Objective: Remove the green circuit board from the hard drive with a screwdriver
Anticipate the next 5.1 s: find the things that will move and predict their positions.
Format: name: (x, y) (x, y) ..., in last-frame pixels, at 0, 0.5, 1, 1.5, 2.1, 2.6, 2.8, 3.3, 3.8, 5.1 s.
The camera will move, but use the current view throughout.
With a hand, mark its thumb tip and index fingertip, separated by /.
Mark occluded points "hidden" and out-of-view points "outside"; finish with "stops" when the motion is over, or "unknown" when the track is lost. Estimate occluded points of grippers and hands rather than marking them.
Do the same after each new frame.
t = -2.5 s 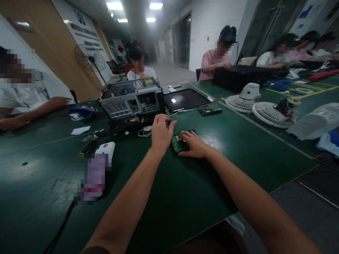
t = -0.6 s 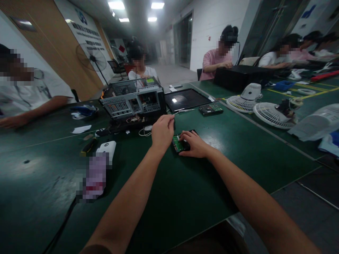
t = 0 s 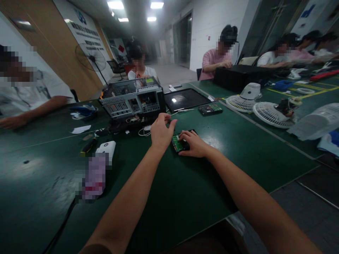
right hand: (181, 154)/(179, 141) (180, 154)/(179, 141) (180, 154)/(179, 141) (179, 153)/(178, 140) (179, 149)/(178, 140) (194, 130)/(194, 127) (208, 128)/(209, 125) (207, 127)/(208, 127) (203, 125)/(203, 127) (182, 134)/(184, 136)

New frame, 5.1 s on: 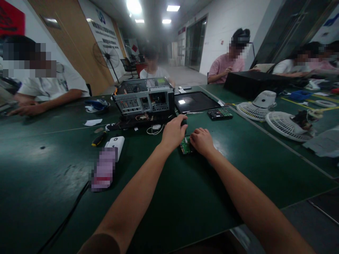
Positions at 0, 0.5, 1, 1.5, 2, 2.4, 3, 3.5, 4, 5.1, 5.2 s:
right hand: (191, 136)/(192, 138) (191, 137)/(192, 139) (190, 138)/(192, 141) (193, 137)/(195, 138) (205, 134)/(204, 133) (205, 134)/(203, 134) (205, 134)/(202, 135) (205, 134)/(202, 134) (205, 134)/(202, 134) (188, 144)/(191, 142) (182, 152)/(188, 147)

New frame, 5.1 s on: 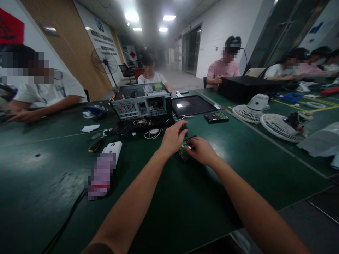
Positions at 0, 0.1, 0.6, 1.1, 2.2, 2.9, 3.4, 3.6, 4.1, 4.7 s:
hard drive with green circuit board: (189, 148) (192, 146) (191, 144) (188, 142) (185, 142) stops
left hand: (186, 130)/(189, 123) (186, 130)/(188, 123) (185, 130)/(188, 125) (184, 130)/(188, 124) (184, 129)/(187, 122) (179, 128)/(184, 120) (184, 129)/(183, 124) (182, 127)/(184, 123) (184, 128)/(184, 123) (181, 127)/(184, 123)
right hand: (185, 148)/(189, 146) (180, 156)/(185, 150) (188, 158)/(184, 150) (184, 154)/(187, 147) (190, 151)/(188, 146) stops

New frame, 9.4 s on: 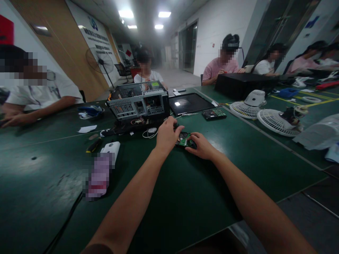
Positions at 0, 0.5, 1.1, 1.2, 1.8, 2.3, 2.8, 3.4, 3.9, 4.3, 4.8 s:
left hand: (182, 126)/(178, 123) (175, 125)/(180, 120) (182, 126)/(177, 122) (180, 126)/(178, 123) (178, 126)/(179, 120) (180, 127)/(180, 121) (181, 126)/(180, 121) (178, 126)/(181, 120) (178, 125)/(182, 122) (182, 126)/(179, 124) (178, 125)/(179, 122)

